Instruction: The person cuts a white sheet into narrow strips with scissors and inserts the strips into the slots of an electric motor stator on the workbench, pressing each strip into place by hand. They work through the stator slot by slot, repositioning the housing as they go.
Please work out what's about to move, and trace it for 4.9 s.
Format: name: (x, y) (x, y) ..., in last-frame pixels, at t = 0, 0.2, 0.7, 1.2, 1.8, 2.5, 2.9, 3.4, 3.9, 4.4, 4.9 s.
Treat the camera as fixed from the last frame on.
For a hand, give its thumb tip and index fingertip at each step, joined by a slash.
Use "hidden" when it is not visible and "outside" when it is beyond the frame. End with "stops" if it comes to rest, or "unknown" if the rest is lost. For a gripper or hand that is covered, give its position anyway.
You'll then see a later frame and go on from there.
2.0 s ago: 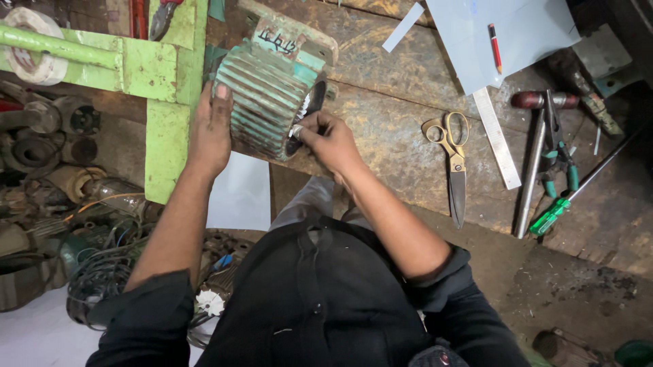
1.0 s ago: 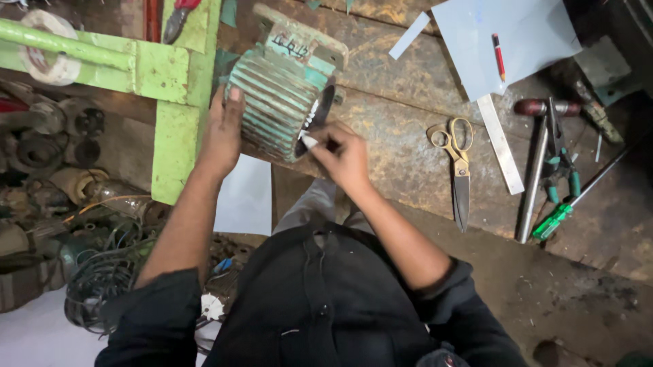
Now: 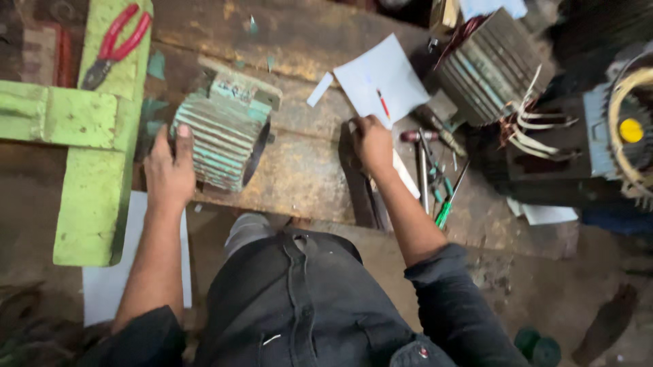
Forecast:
white paper sheet: (382, 82) (389, 69) (383, 74) (382, 72) (387, 66) (326, 63) (321, 66) (328, 68) (369, 63) stops
steel ruler: (401, 171) (401, 171) (376, 156) (380, 159) (374, 154) stops
white paper strip: hidden hidden hidden hidden hidden hidden hidden hidden hidden (348, 116) (317, 183)
right hand: (356, 129)/(355, 117) (360, 124)/(361, 101) (338, 135)/(347, 114) (343, 129)/(350, 105) (356, 118)/(367, 97) (311, 123)/(312, 99) (350, 113)/(345, 85) (370, 114)/(375, 91) (361, 115)/(369, 88) (362, 131)/(355, 111) (321, 222)/(319, 197)

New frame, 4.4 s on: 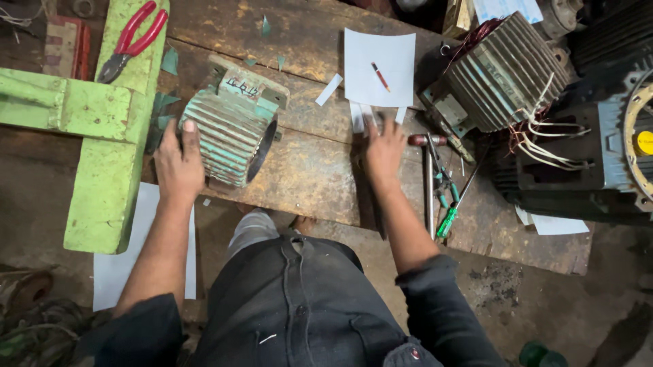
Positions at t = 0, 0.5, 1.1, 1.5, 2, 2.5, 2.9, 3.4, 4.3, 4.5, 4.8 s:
white paper strip: (356, 117) (322, 183) (313, 209) (305, 220) (316, 226) (302, 228) (310, 222) hidden hidden hidden (318, 178)
left hand: (192, 125)/(173, 119) (190, 124)/(171, 117) (306, 211)/(308, 200) (300, 218)/(303, 210) (314, 227)/(312, 219) (300, 234)/(301, 205) (305, 221)/(309, 209) (312, 212)/(318, 205) (330, 203)/(338, 193) (334, 186)/(338, 184) (317, 209)/(323, 196)
right hand: (369, 133)/(363, 113) (324, 222)/(323, 197) (326, 217)/(325, 207) (314, 234)/(317, 224) (326, 238)/(327, 229) (315, 239)/(319, 226) (322, 232)/(326, 219) (319, 229)/(331, 221) (350, 228)/(355, 219) (360, 198)/(382, 175) (364, 176)/(380, 155)

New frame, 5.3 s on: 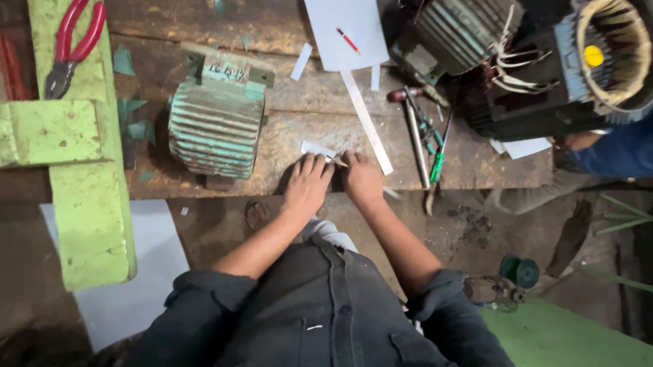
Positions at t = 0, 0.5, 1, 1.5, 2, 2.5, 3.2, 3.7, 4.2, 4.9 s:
brass-handled scissors: (357, 171) (357, 160) (367, 178) (371, 181) (353, 172) (356, 163) (367, 144) stops
white paper strip: (317, 151) (317, 149) (343, 169) (326, 163) (312, 157) (310, 156) (289, 181) (244, 166) (244, 162) (259, 163)
left hand: (325, 177)/(332, 160) (330, 175)/(334, 164) (342, 192)/(341, 179) (339, 158)/(339, 154) (319, 188)/(327, 163) (325, 182)/(331, 171) (281, 177)/(278, 170) (193, 191)/(188, 185) (177, 183)/(174, 177) (160, 143)/(163, 147)
right hand: (342, 157)/(346, 145) (344, 149)/(347, 139) (348, 166)/(347, 161) (352, 167)/(357, 159) (334, 162)/(338, 151) (343, 148)/(348, 139) (299, 197)/(294, 169) (249, 168)/(244, 165) (248, 166)/(245, 165) (259, 172)/(254, 165)

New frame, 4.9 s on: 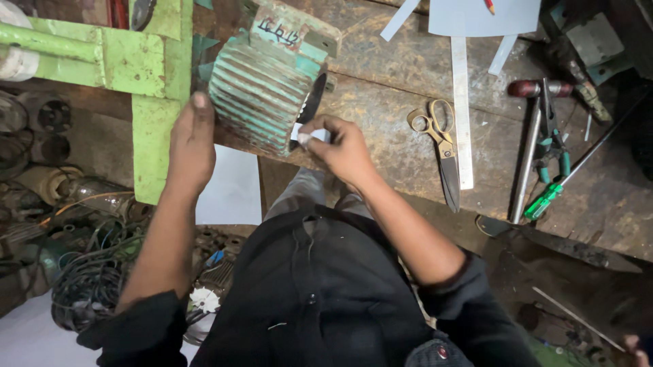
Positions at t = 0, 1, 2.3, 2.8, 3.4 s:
white paper strip: (311, 134) (311, 175) (293, 132) (292, 141) (296, 138)
left hand: (204, 99)/(215, 99) (287, 171)/(286, 168) (222, 135)/(223, 138) (208, 117)/(202, 110) (216, 100)/(226, 100)
right hand: (308, 143)/(305, 135) (310, 187)/(308, 162) (295, 132)/(295, 130) (300, 142)/(300, 137) (302, 144)/(303, 141)

